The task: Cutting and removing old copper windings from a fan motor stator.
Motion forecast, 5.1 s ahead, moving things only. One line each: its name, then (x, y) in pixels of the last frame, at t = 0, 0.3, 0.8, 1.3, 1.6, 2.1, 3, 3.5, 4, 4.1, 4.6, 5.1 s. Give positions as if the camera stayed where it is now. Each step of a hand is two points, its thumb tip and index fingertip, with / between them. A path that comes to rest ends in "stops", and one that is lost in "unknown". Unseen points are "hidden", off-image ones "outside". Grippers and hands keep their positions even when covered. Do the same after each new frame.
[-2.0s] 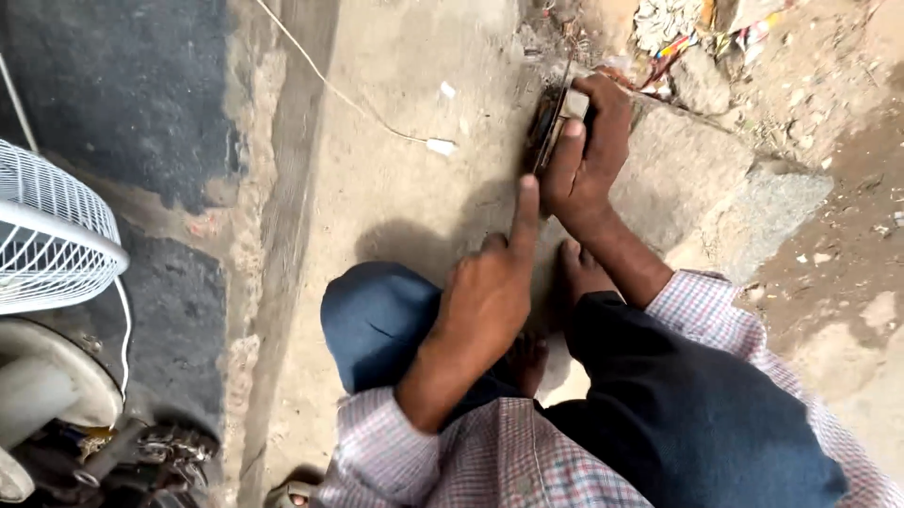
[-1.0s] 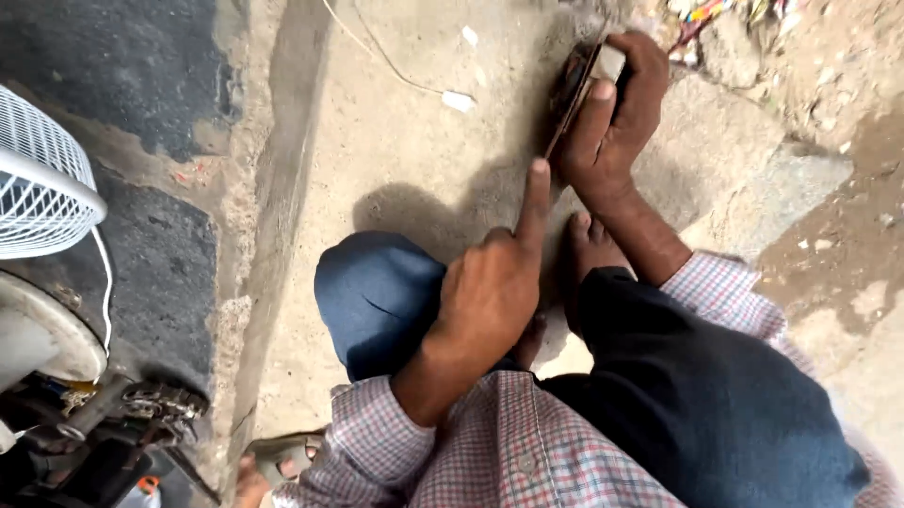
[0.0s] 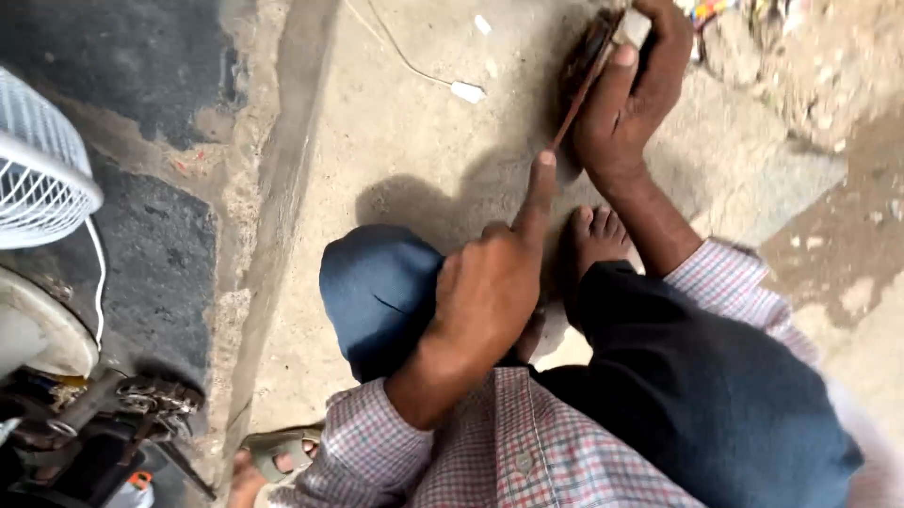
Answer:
fan motor stator with copper windings: (613, 42) (619, 15) (594, 22) (594, 16) (605, 10) (609, 8) (601, 5) (592, 8) (569, 16) outside (602, 11) (614, 6)
orange hacksaw blade: (583, 90) (584, 72) (565, 81) (555, 97) (556, 97) (579, 98) (555, 91) (569, 47) (548, 62) (578, 5) (560, 75) (563, 28)
left hand: (541, 200)/(545, 110) (530, 186)/(534, 90) (513, 214)/(500, 120) (517, 202)/(522, 129) (533, 223)/(522, 143) (473, 204)/(532, 140) (503, 270)/(495, 192) (537, 186)/(534, 107) (526, 177)/(526, 103) (543, 135)/(545, 55) (513, 208)/(522, 136) (521, 156)/(513, 89)
right hand: (628, 37)/outside outside (626, 16)/outside (623, 16)/outside (622, 17)/outside (629, 21)/outside (618, 14)/outside (616, 3)/outside (612, 10)/outside (604, 1)/outside (627, 2)/outside outside

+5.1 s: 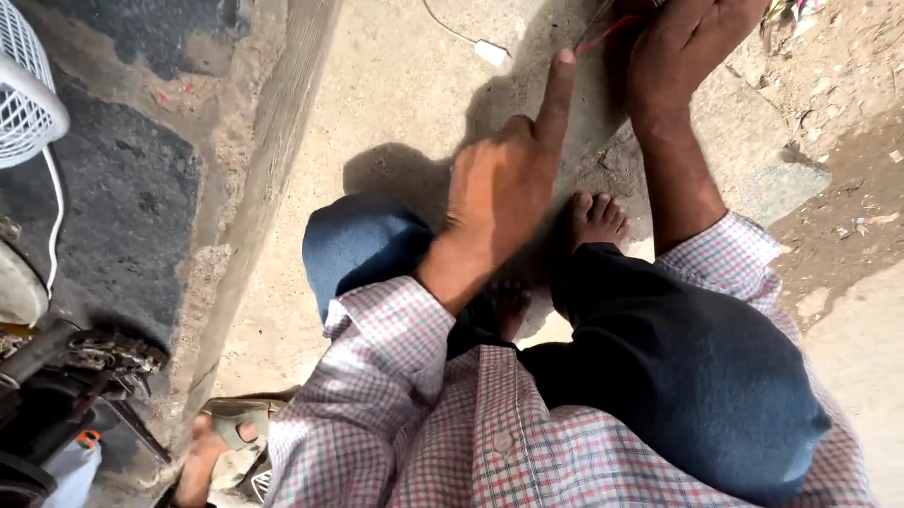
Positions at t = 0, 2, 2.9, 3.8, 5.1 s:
fan motor stator with copper windings: (638, 7) (599, 61) (602, 23) (605, 27) hidden
orange hacksaw blade: (590, 25) (583, 82) (578, 53) (566, 83) (561, 34)
left hand: (535, 153)/(534, 85) (551, 191)/(550, 117) (551, 177)/(545, 107) (510, 211)/(512, 134) (529, 123)/(528, 122)
right hand: outside (638, 21)/outside (611, 14)/outside (634, 33)/outside (635, 22)/(641, 3)

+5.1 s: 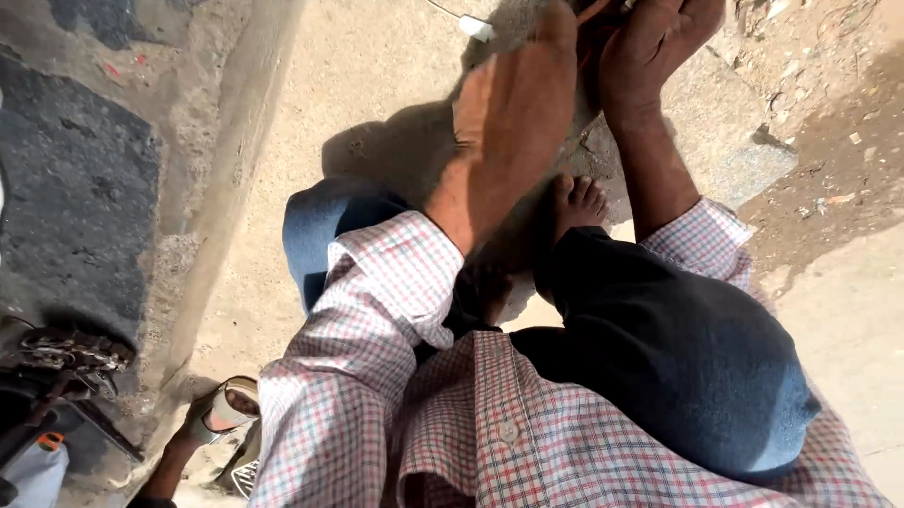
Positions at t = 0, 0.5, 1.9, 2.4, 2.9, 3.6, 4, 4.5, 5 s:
fan motor stator with copper windings: hidden outside outside outside outside outside (618, 2) outside outside
orange hacksaw blade: (593, 8) (589, 61) outside (612, 7) outside outside outside outside (587, 68)
left hand: (548, 102)/(546, 101) (554, 150)/(538, 134) (562, 126)/(578, 29) (569, 111)/(586, 22) (529, 123)/(562, 14) (512, 98)/outside (590, 160)/(563, 54) (643, 66)/(594, 27) (545, 197)/(524, 98)
right hand: (671, 4)/outside outside outside outside outside (647, 9)/outside (645, 14)/outside (658, 17)/outside (650, 18)/outside

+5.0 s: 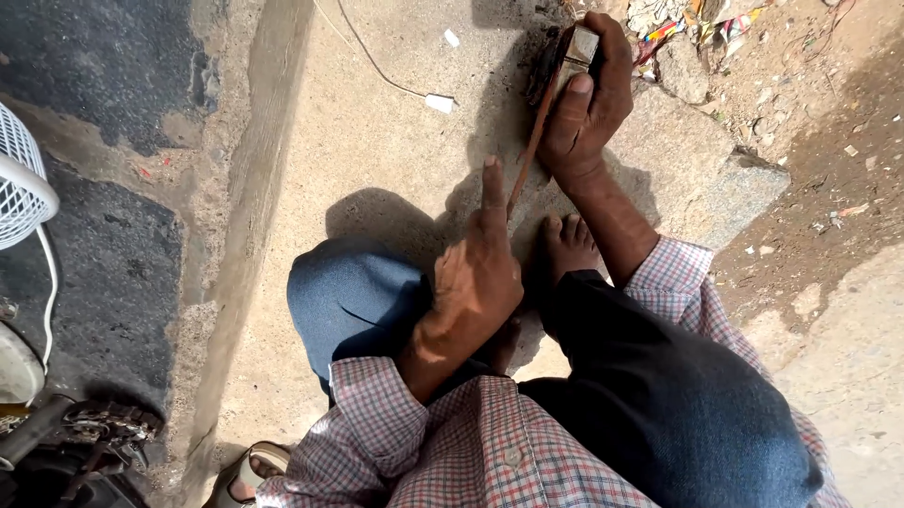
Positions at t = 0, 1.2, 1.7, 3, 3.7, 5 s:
fan motor stator with copper windings: (568, 63) (568, 62) (564, 66) (575, 66) (550, 64) (564, 59)
orange hacksaw blade: (538, 127) (539, 108) (542, 109) (533, 114) (528, 91) (532, 117)
left hand: (520, 242)/(485, 159) (510, 247)/(488, 166) (512, 230)/(509, 165) (485, 224)/(484, 161) (493, 186)/(504, 129) (498, 227)/(499, 172)
right hand: (584, 82)/(598, 16) (588, 80)/(605, 16) (585, 83)/(605, 23) (603, 64)/(621, 10) (585, 54)/(578, 23) (597, 48)/outside

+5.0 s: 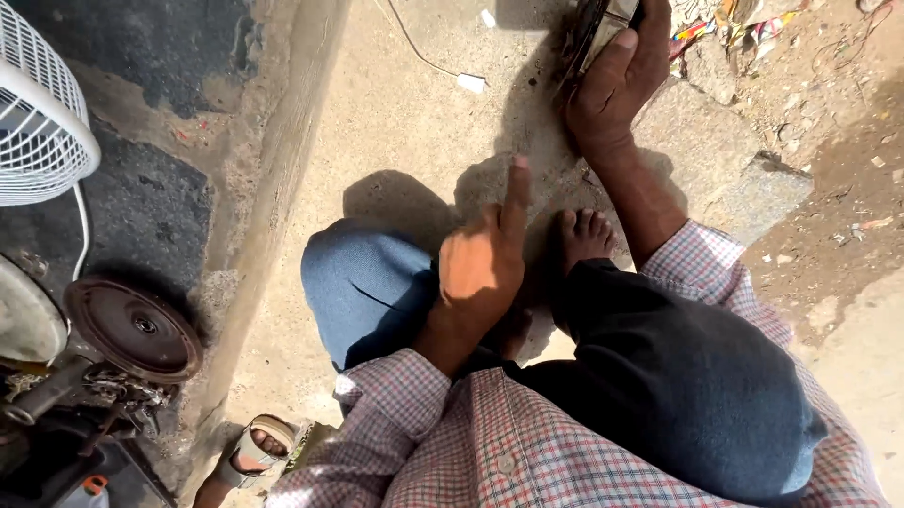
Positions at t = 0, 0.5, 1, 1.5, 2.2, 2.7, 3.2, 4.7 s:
fan motor stator with copper windings: (600, 31) (613, 23) (615, 26) (606, 24) (612, 15) (611, 20) (595, 3) (567, 49)
orange hacksaw blade: (564, 87) (563, 54) (577, 91) (522, 76) (602, 24) (590, 49) (581, 44) (509, 145)
left hand: (517, 202)/(526, 141) (478, 185)/(468, 110) (538, 160)/(540, 193) (502, 158)/(496, 124) (580, 101)/(553, 92) (564, 126)/(551, 119) (550, 135)/(536, 135) (575, 33)/(562, 29)
right hand: (636, 21)/outside (656, 10)/(642, 24) (647, 29)/outside (643, 9)/outside (646, 29)/outside (651, 9)/outside outside (589, 57)/outside

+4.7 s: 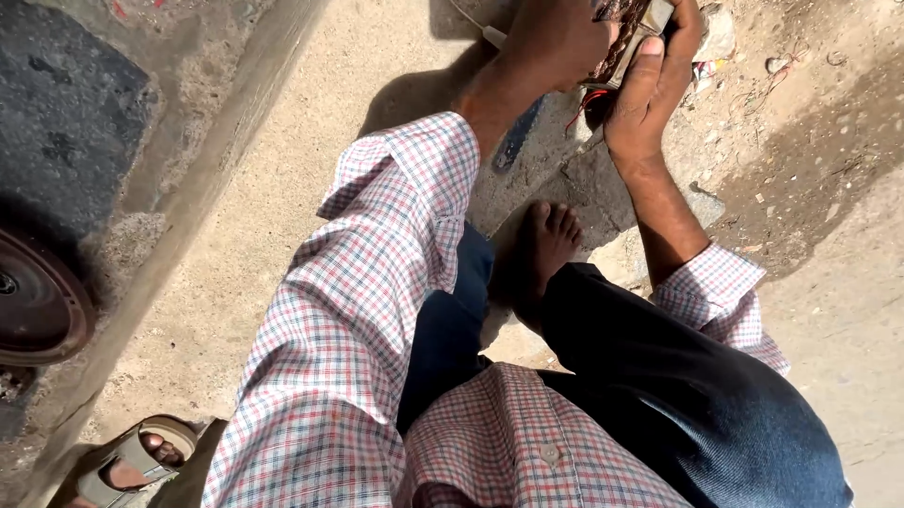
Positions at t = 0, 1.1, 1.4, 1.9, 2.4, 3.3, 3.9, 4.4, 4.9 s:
fan motor stator with copper windings: (630, 37) (637, 52) (628, 52) (618, 53) (630, 43) (647, 35) (631, 34) (639, 47) (642, 35)
orange hacksaw blade: (517, 130) hidden hidden outside (589, 12) (560, 88) (542, 80) (549, 56) (555, 50)
left hand: (609, 30)/(592, 24) (616, 26)/(616, 10) (614, 11)/(607, 3) (598, 5)/(596, 1) unknown
right hand: (653, 48)/outside (663, 60)/(671, 1) (663, 59)/outside (659, 45)/outside (662, 53)/outside (685, 49)/outside (602, 92)/outside (597, 105)/(693, 22) (597, 94)/(696, 3)

